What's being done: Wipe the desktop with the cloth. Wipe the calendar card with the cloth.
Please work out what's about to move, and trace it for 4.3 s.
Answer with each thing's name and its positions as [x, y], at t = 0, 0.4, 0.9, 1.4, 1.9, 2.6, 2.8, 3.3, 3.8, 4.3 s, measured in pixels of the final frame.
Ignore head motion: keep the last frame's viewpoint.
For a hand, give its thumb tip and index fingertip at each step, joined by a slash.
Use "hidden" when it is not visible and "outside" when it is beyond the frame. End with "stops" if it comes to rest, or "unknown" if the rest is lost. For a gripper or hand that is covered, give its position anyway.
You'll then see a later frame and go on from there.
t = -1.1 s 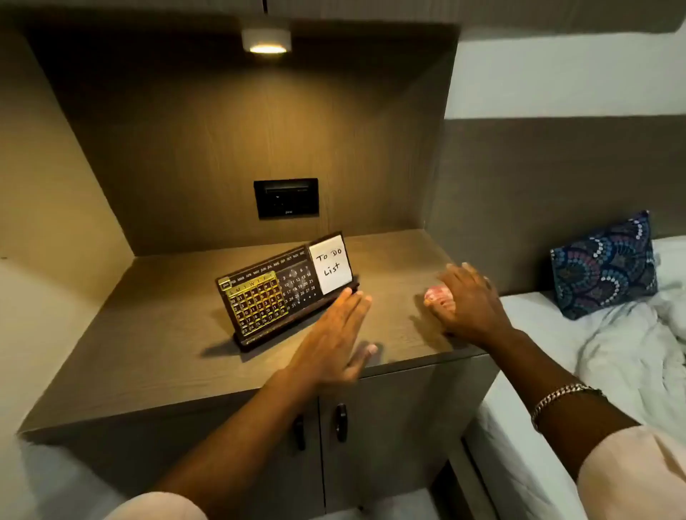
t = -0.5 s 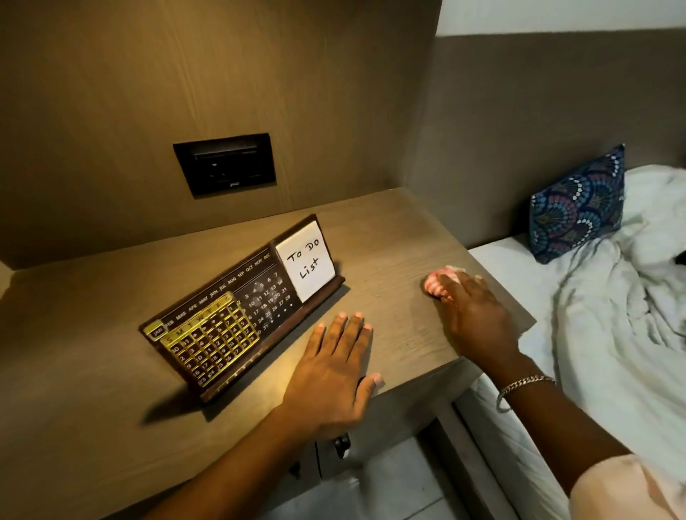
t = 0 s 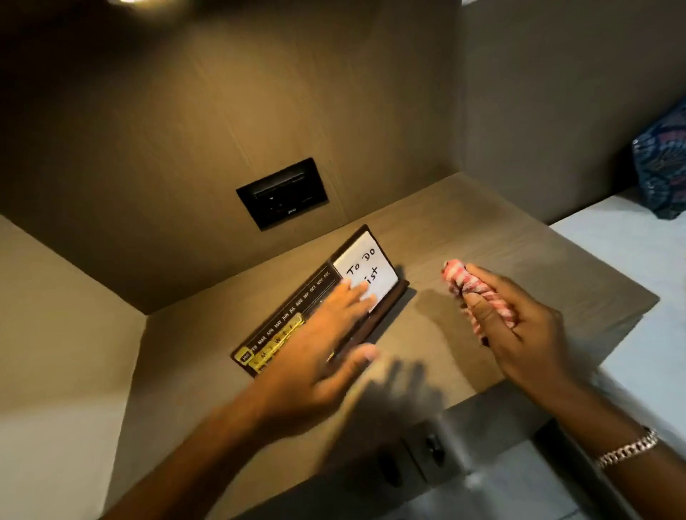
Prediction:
red and white checkered cloth: [477, 294] [376, 311] [321, 319] [322, 302] [349, 307] [344, 301] [323, 323] [334, 300] [392, 305] [519, 268]
desk calendar with to-do list card: [319, 300] [325, 318] [329, 314] [330, 315] [331, 317] [329, 321] [328, 324] [326, 327] [323, 333] [351, 334]
left hand: [376, 344]/[374, 288] [299, 320]/[309, 258] [301, 328]/[317, 264] [305, 328]/[321, 265] [307, 332]/[323, 266] [305, 336]/[325, 268] [305, 339]/[326, 269] [307, 341]/[325, 269] [313, 334]/[328, 268] [354, 318]/[332, 258]
right hand: [475, 294]/[471, 265] [372, 311]/[375, 283] [317, 328]/[321, 305] [322, 311]/[324, 289] [349, 315]/[356, 294] [344, 308]/[353, 287] [319, 332]/[325, 308] [338, 310]/[333, 289] [395, 286]/[389, 275] [509, 287]/[504, 268]

